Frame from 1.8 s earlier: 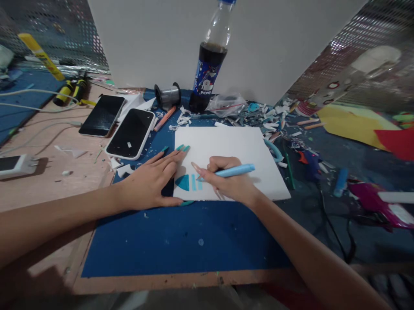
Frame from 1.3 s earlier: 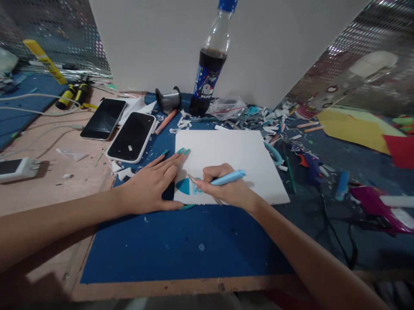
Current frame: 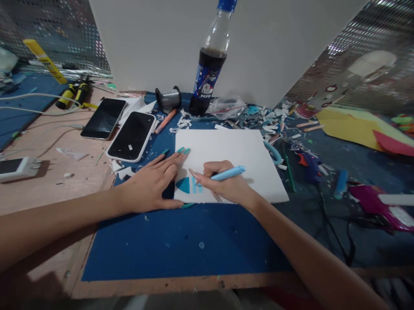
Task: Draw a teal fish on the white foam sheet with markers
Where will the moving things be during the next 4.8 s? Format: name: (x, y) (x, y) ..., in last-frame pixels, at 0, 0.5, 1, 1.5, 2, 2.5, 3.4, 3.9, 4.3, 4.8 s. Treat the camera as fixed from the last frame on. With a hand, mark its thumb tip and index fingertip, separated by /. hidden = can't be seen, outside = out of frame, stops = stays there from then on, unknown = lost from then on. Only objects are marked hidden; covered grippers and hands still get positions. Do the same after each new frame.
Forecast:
light blue marker: (224, 175) (225, 172) (221, 170) (221, 170) (223, 170) (232, 168) (232, 167) (228, 167) stops
left hand: (184, 208)/(179, 179) (185, 207)/(177, 180) (184, 207)/(175, 182) (184, 208)/(175, 182) (184, 208)/(175, 181) (184, 207)/(178, 178) (182, 202)/(179, 164) (183, 203)/(179, 171) (184, 204)/(175, 178) (184, 204)/(174, 179)
right hand: (194, 173)/(217, 182) (194, 170)/(217, 181) (191, 168)/(213, 179) (191, 168)/(213, 179) (194, 167)/(216, 176) (198, 162)/(223, 177) (203, 165)/(223, 177) (200, 165)/(222, 176) stops

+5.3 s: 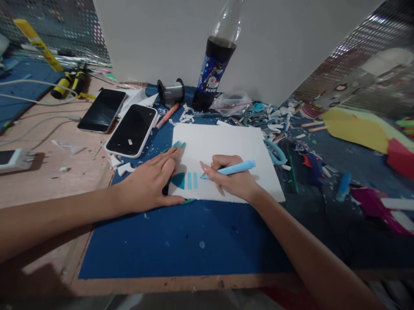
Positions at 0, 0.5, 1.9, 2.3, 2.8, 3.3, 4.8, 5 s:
right hand: (201, 167)/(226, 177) (203, 172)/(228, 179) (201, 164)/(225, 175) (204, 163)/(227, 175) (203, 165)/(228, 175) (204, 170)/(229, 176) (204, 176)/(229, 182) (206, 177)/(231, 180)

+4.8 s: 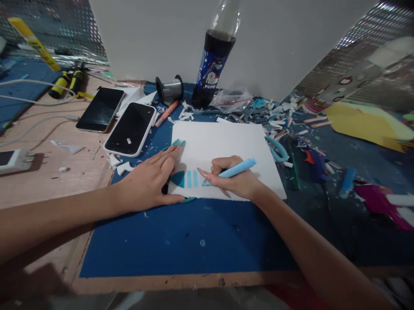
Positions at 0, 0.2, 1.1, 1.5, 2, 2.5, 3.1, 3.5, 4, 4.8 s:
light blue marker: (232, 171) (232, 171) (231, 168) (230, 166) (231, 165) (230, 165) (231, 165) (232, 169) (233, 170) (245, 162)
right hand: (204, 174)/(229, 180) (206, 175)/(231, 178) (203, 168)/(227, 176) (202, 164)/(226, 174) (202, 163)/(226, 173) (202, 162)/(226, 173) (203, 163)/(229, 172) (203, 169)/(229, 175) (206, 173)/(231, 177) (214, 158)/(235, 171)

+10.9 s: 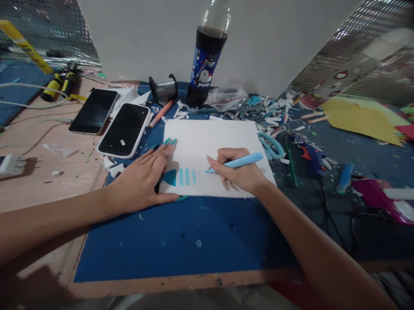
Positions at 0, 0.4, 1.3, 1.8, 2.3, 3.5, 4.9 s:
right hand: (203, 162)/(232, 170) (202, 167)/(234, 173) (202, 171)/(226, 176) (209, 169)/(234, 175) (203, 166)/(225, 174) (202, 168)/(227, 174) (205, 165)/(231, 170)

